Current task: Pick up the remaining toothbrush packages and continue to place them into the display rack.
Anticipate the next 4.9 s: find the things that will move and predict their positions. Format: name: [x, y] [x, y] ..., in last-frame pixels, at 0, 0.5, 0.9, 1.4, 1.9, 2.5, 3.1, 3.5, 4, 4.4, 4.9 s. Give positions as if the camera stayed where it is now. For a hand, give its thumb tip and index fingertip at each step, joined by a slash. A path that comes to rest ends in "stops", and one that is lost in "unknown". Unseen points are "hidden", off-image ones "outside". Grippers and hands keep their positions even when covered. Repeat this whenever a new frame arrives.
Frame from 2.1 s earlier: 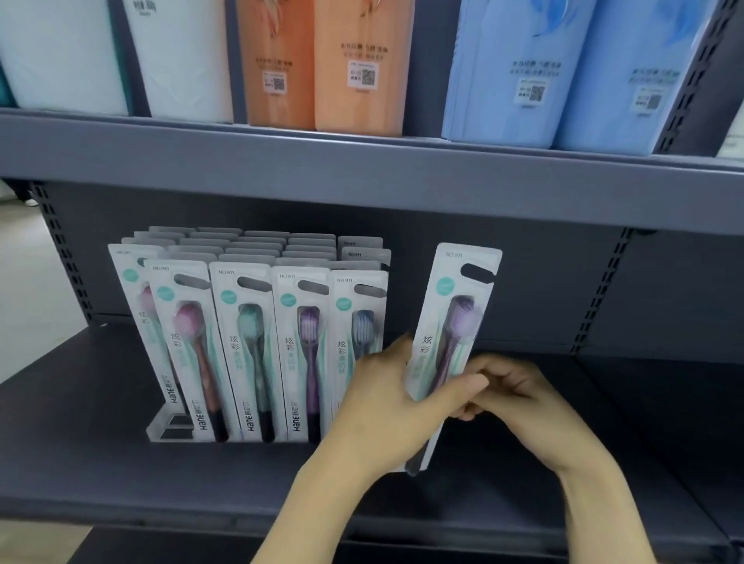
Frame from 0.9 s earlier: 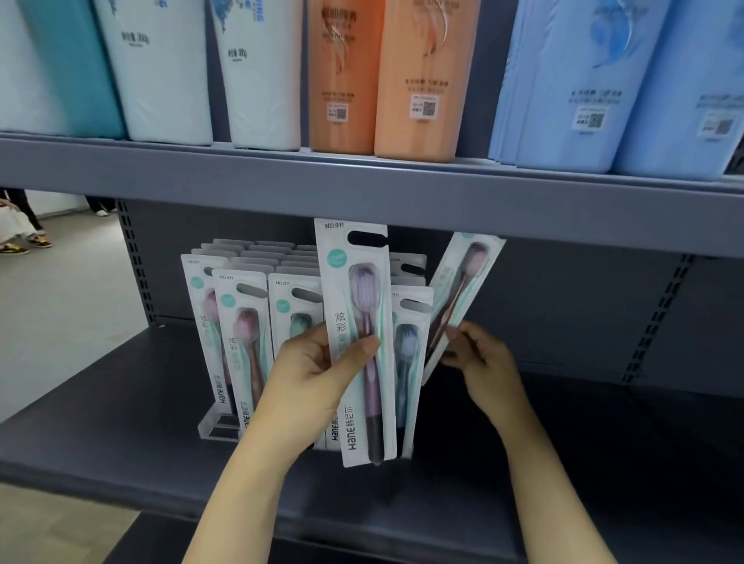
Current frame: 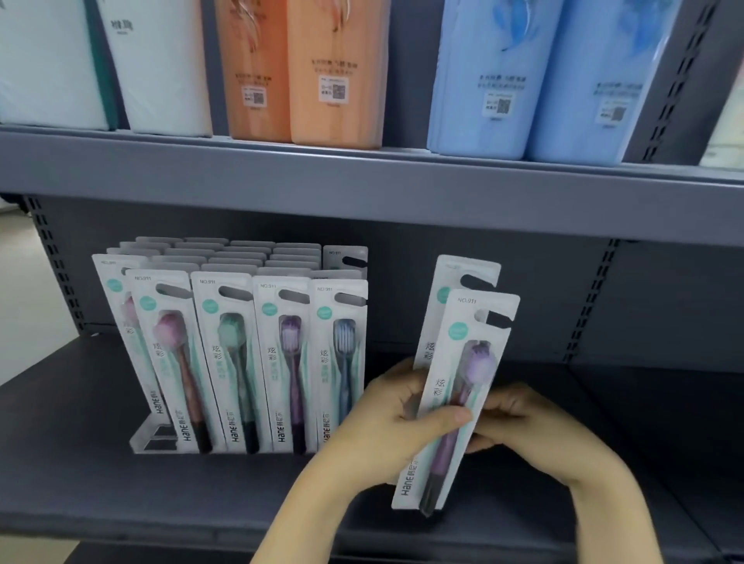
bunch of toothbrush packages with purple brush in front: [456, 401] [368, 386] [273, 366] [282, 358] [261, 363] [256, 360] [261, 358] [254, 359] [258, 361] [259, 368] [262, 375]
pink toothbrush package: [448, 343] [363, 354] [258, 340] [268, 333] [245, 338] [242, 337] [246, 337] [240, 338] [243, 339] [244, 347] [249, 353]
blue toothbrush package: hidden hidden hidden [382, 308] [379, 311] [340, 315] [342, 310] [353, 307] [342, 314] [343, 320] [334, 322]
left hand: [471, 408]/[482, 397] [386, 397]/[392, 383] [297, 366]/[298, 365] [298, 362]/[306, 361] [279, 368]/[289, 359] [274, 368]/[284, 358] [276, 365]/[284, 361] [270, 367]/[280, 362] [275, 367]/[285, 358] [279, 376]/[288, 365] [287, 382]/[289, 374]
right hand: [450, 417]/[430, 422] [421, 381]/[404, 382] [351, 407]/[335, 397] [375, 375]/[359, 373] [374, 373]/[358, 365] [366, 374]/[350, 368] [371, 371]/[349, 379] [374, 369]/[359, 365] [371, 372]/[353, 380] [369, 378]/[350, 388] [356, 445]/[345, 423]

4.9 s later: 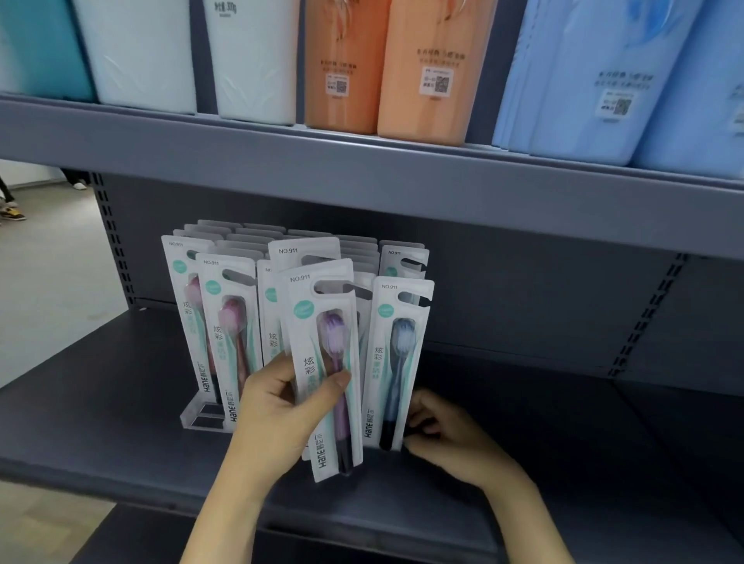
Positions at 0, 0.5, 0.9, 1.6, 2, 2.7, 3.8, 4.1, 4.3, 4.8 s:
bunch of toothbrush packages with purple brush in front: [327, 370] [321, 373] [320, 371] [311, 380] [302, 380] [301, 376] [259, 381] [194, 381] [170, 395] [141, 342]
pink toothbrush package: [315, 347] [308, 352] [307, 350] [300, 358] [293, 359] [291, 354] [262, 355] [224, 353] [214, 338] [158, 330]
blue toothbrush package: [395, 363] [394, 362] [396, 358] [435, 331] [417, 329] [408, 328] [392, 333] stops
left hand: [351, 379]/[353, 371] [346, 379]/[346, 372] [342, 376]/[345, 368] [326, 386]/[335, 379] [319, 386]/[326, 378] [318, 384]/[327, 376] [280, 390]/[295, 378] [193, 388]/[256, 353] [170, 369]/[240, 330] [144, 363]/[159, 317]
right hand: [400, 444]/[390, 421] [387, 428]/[377, 411] [388, 419]/[381, 405] [403, 379]/[400, 367] [392, 379]/[394, 373] [389, 380]/[393, 383] [340, 365]/[365, 370] [242, 411]/[260, 408] [251, 391]/[238, 388] [140, 409]/[158, 368]

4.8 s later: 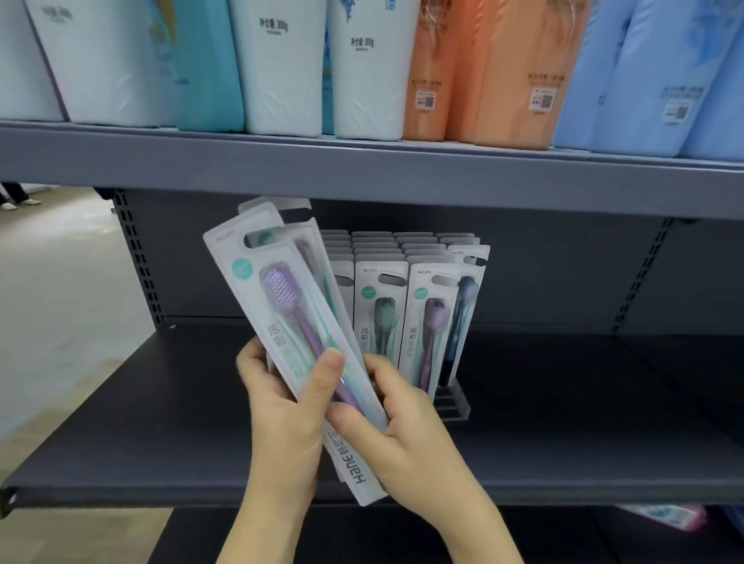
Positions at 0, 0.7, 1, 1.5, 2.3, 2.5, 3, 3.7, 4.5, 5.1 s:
bunch of toothbrush packages with purple brush in front: [308, 343] [256, 371] [277, 370] [314, 362] [384, 358] [357, 352] [333, 355] [352, 341] [402, 344] [358, 331]
pink toothbrush package: [320, 331] [265, 353] [287, 350] [323, 343] [403, 338] [374, 326] [345, 326] [365, 322] [422, 327] [375, 316]
purple toothbrush package: [427, 343] [427, 343] [428, 340] [487, 311] [392, 335] hidden hidden hidden hidden hidden
purple toothbrush package: hidden hidden hidden [432, 335] [432, 335] [432, 335] [432, 335] [449, 307] [473, 331] hidden
left hand: [340, 358]/[302, 322] [309, 364]/[301, 345] [332, 364]/[322, 345] [365, 366]/[361, 344] [440, 391]/[439, 346] [433, 376]/[404, 325] [390, 362]/[364, 313] [423, 361]/[394, 317] [470, 378]/[454, 332] [419, 356]/[403, 315]
right hand: [321, 401]/[323, 364] [422, 391]/[442, 365] [414, 404]/[419, 389] [444, 376]/[451, 361] [419, 410]/[398, 384] [413, 389]/[401, 403] [411, 391]/[429, 379] [420, 355]/[434, 351] [417, 389]/[397, 350] [416, 373]/[431, 367]

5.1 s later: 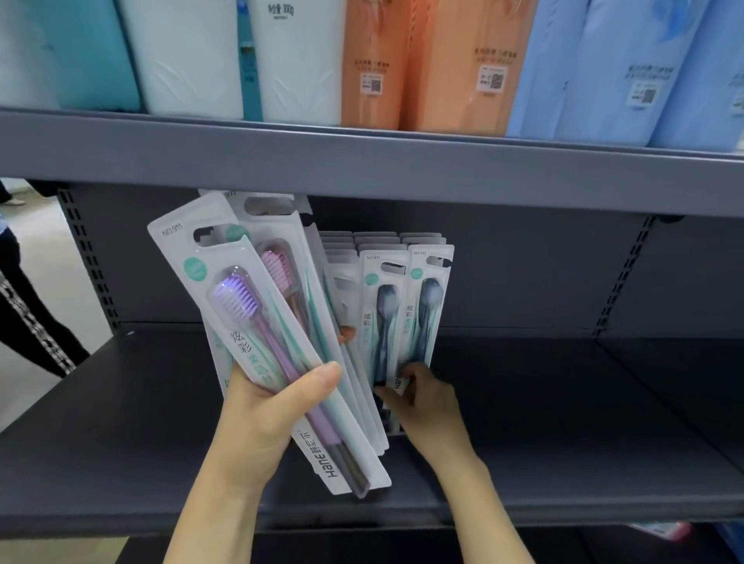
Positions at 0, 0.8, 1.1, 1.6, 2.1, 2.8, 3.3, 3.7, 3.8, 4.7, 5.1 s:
bunch of toothbrush packages with purple brush in front: [277, 347] [258, 344] [265, 345] [257, 342] [258, 336] [264, 342] [269, 356] [269, 358] [268, 359] [261, 368] [265, 379]
pink toothbrush package: [299, 328] [280, 323] [286, 323] [278, 321] [279, 314] [283, 321] [288, 334] [287, 336] [284, 337] [280, 344] [283, 355]
blue toothbrush package: [381, 326] [409, 302] [438, 304] [428, 314] [424, 324] [416, 329] stops
purple toothbrush package: hidden [370, 315] [370, 315] [370, 315] [370, 315] [370, 315] [370, 315] [369, 317] [370, 317] [358, 286] [398, 351]
left hand: [341, 377]/[339, 326] [320, 375]/[325, 319] [325, 373]/[329, 321] [318, 368]/[324, 320] [319, 364]/[323, 319] [319, 368]/[328, 331] [323, 377]/[329, 328] [324, 382]/[328, 326] [328, 383]/[326, 327] [315, 388]/[318, 331] [314, 410]/[331, 347]
right hand: [380, 384]/[397, 377] [376, 368]/[394, 380] [414, 368]/[425, 379] [411, 374]/[421, 380] [408, 387]/[417, 392] [444, 324]/[443, 332] [380, 254]/[383, 236] [371, 248]/[374, 241] [370, 250]/[372, 243] [386, 213]/[395, 248] [426, 230]/[414, 257]

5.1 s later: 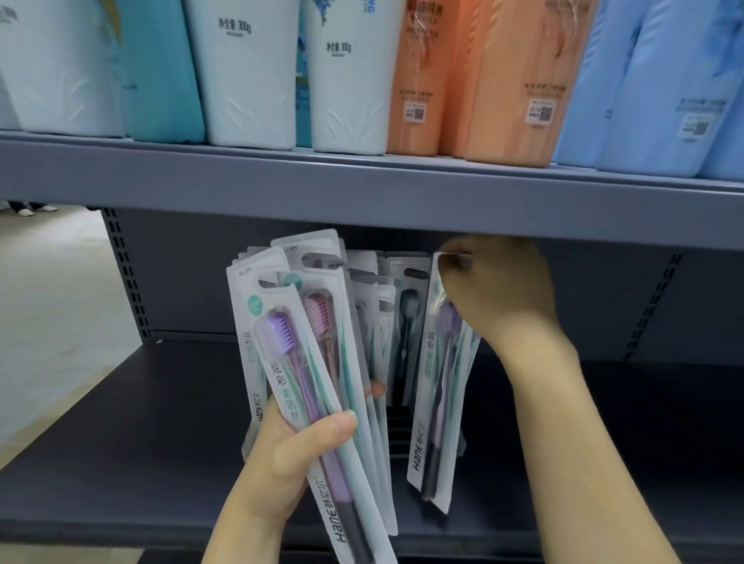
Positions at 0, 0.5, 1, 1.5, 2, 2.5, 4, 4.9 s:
bunch of toothbrush packages with purple brush in front: [312, 401] [334, 402] [289, 398] [262, 401] [233, 401] [217, 419] [225, 404] [225, 393]
pink toothbrush package: [329, 378] [362, 388] [309, 377] [283, 376] [256, 377] [240, 383] [261, 384] [251, 370]
purple toothbrush package: [443, 378] [412, 383] [358, 366] [333, 365] [304, 361] [280, 379] [308, 375] [291, 359]
left hand: [365, 437]/[371, 369] [386, 459]/[405, 400] [333, 440]/[348, 371] [307, 443]/[333, 383] [275, 420]/[299, 379] [252, 448]/[296, 390] [278, 439]/[309, 374] [278, 422]/[290, 367]
right hand: [461, 252]/[448, 279] [409, 278]/[399, 282] [446, 234]/[438, 254] [407, 257]/[409, 256] [423, 254]/[419, 256] [383, 368]/[376, 382] [339, 351]/[324, 375] [419, 289]/[416, 281]

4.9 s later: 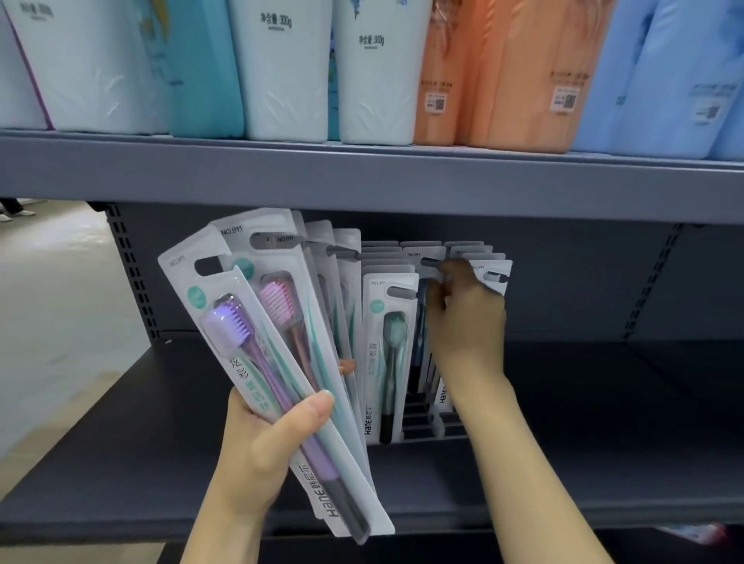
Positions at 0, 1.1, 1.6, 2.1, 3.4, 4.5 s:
bunch of toothbrush packages with purple brush in front: [277, 381] [281, 372] [279, 377] [311, 378] [342, 393] [350, 384]
pink toothbrush package: [299, 358] [303, 351] [299, 352] [329, 356] [360, 370] [367, 362]
purple toothbrush package: [351, 343] [356, 336] [355, 340] [377, 344] [409, 357] [413, 349]
blue toothbrush package: [422, 319] [423, 308] [437, 311] [438, 355] [493, 346] [483, 343]
left hand: [329, 407]/[337, 354] [339, 398]/[338, 340] [339, 402]/[337, 341] [361, 395]/[368, 347] [411, 417]/[393, 359] [412, 406]/[396, 352]
right hand: [438, 277]/[434, 269] [413, 238]/[427, 242] [454, 221]/[454, 243] [435, 299]/[434, 279] [477, 319]/[502, 313] [484, 305]/[504, 302]

